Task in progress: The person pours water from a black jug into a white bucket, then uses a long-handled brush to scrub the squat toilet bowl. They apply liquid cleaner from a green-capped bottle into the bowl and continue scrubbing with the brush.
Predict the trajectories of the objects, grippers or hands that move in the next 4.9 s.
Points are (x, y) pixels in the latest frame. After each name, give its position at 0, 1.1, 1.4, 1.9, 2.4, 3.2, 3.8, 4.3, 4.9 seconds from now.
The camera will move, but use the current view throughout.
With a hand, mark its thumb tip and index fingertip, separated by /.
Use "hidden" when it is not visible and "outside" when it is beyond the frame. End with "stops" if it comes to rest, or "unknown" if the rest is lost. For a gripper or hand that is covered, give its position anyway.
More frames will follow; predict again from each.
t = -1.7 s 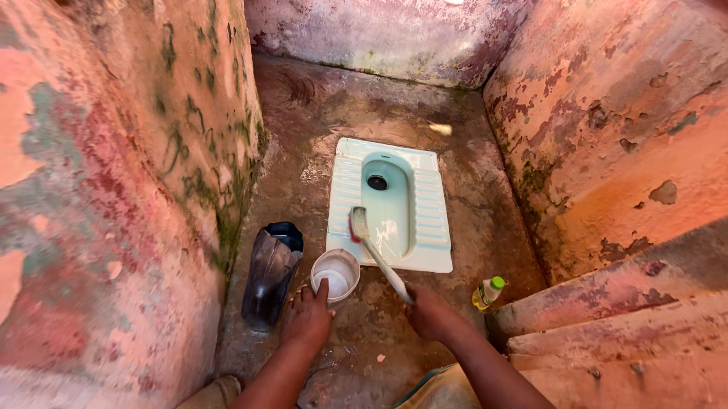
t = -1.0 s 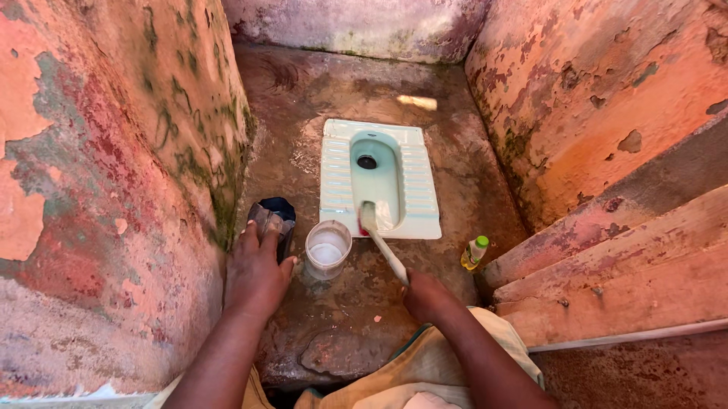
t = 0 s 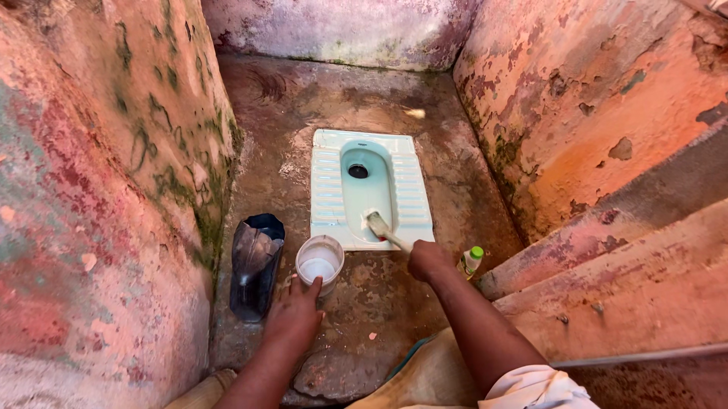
long-handled toilet brush: (396, 240) (367, 217) (365, 212) (383, 202) (386, 197) (362, 189) (375, 201) (382, 216) (382, 258)
left hand: (321, 313)/(317, 277) (315, 295)/(313, 294) (313, 297)/(313, 295) (314, 297)/(313, 298) (315, 296)/(314, 298) (315, 299)/(315, 301) (317, 298)/(316, 300) (318, 292)/(315, 291) (319, 283)/(318, 277)
right hand: (417, 265)/(418, 257) (393, 245)/(394, 239) (378, 235)/(383, 232) (393, 226)/(394, 221) (391, 222)/(392, 218) (372, 194)/(372, 207) (393, 219)/(391, 214) (404, 240)/(401, 232) (397, 288)/(404, 285)

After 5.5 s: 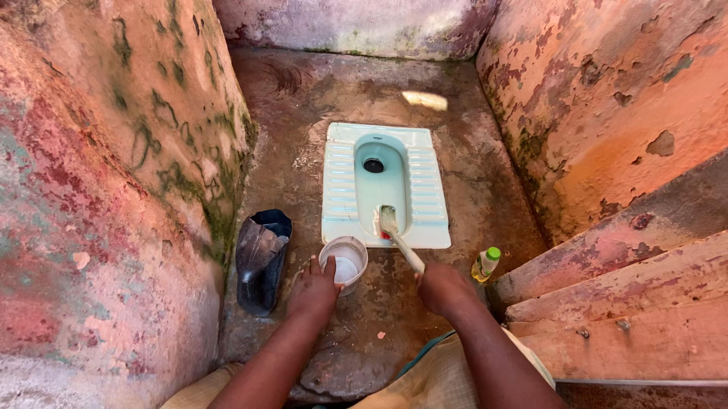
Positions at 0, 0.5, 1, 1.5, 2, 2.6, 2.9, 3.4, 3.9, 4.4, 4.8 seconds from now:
long-handled toilet brush: (405, 248) (401, 250) (404, 250) (405, 251) (405, 250) (405, 253) (403, 251) (404, 249) (387, 252) (389, 250) (376, 258)
small white plastic bucket: (344, 264) (342, 268) (342, 268) (342, 268) (342, 268) (342, 268) (342, 268) (342, 268) (344, 268) (342, 268) (326, 266)
black plastic jug: (262, 261) (258, 260) (262, 259) (273, 272) (258, 276) (261, 268) (275, 254) (266, 249) (268, 255) stops
left hand: (341, 283)/(331, 259) (258, 285)/(217, 254) (263, 259)/(257, 249) (273, 243)/(260, 244) (320, 251)/(285, 238) (322, 248)/(294, 236) (273, 228)/(252, 223) (248, 237)/(217, 226) (335, 302)/(333, 276) (335, 283)/(328, 277) (328, 279)/(315, 269)
right hand: (420, 278)/(427, 285) (416, 276)/(427, 279) (419, 280)/(427, 282) (419, 281)/(427, 282) (417, 281)/(425, 281) (415, 281)/(423, 281) (417, 280)/(425, 279) (415, 280)/(426, 281) (410, 289)/(411, 265) (415, 290)/(414, 267) (399, 296)/(398, 273)

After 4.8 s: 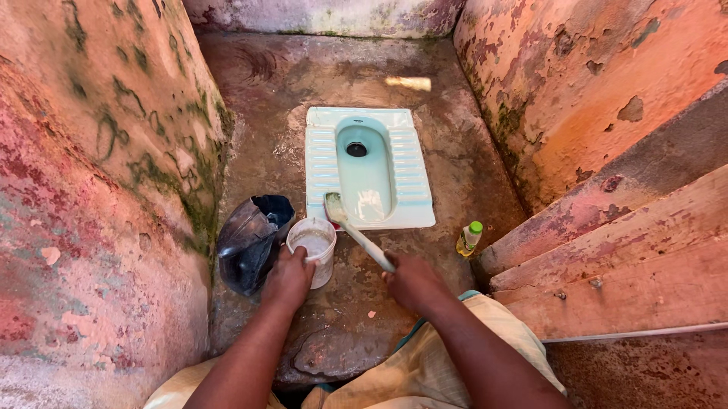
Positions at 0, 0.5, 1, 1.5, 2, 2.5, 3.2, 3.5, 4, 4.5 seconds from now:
long-handled toilet brush: (362, 239) (397, 235) (426, 239) (439, 238) (328, 218) (334, 197) (335, 164) (330, 149) (421, 132) (413, 131)
small white plastic bucket: (313, 250) (315, 258) (316, 266) (314, 265) (316, 268) (318, 266) (321, 261) (323, 257) (328, 263) (327, 266)
left hand: (316, 263)/(303, 254) (321, 256)/(305, 256) (324, 264)/(306, 264) (322, 265)/(305, 263) (326, 267)/(310, 267) (328, 266)/(312, 268) (329, 265)/(315, 268) (331, 265)/(317, 269) (334, 274)/(316, 276) (335, 281)/(316, 282)
right hand: (385, 274)/(384, 251) (414, 275)/(420, 268) (442, 272)/(446, 265) (449, 264)/(450, 257) (360, 254)/(355, 235) (361, 230)/(361, 223) (358, 194)/(358, 186) (351, 172)/(350, 167) (417, 153)/(425, 152) (424, 158)/(425, 153)

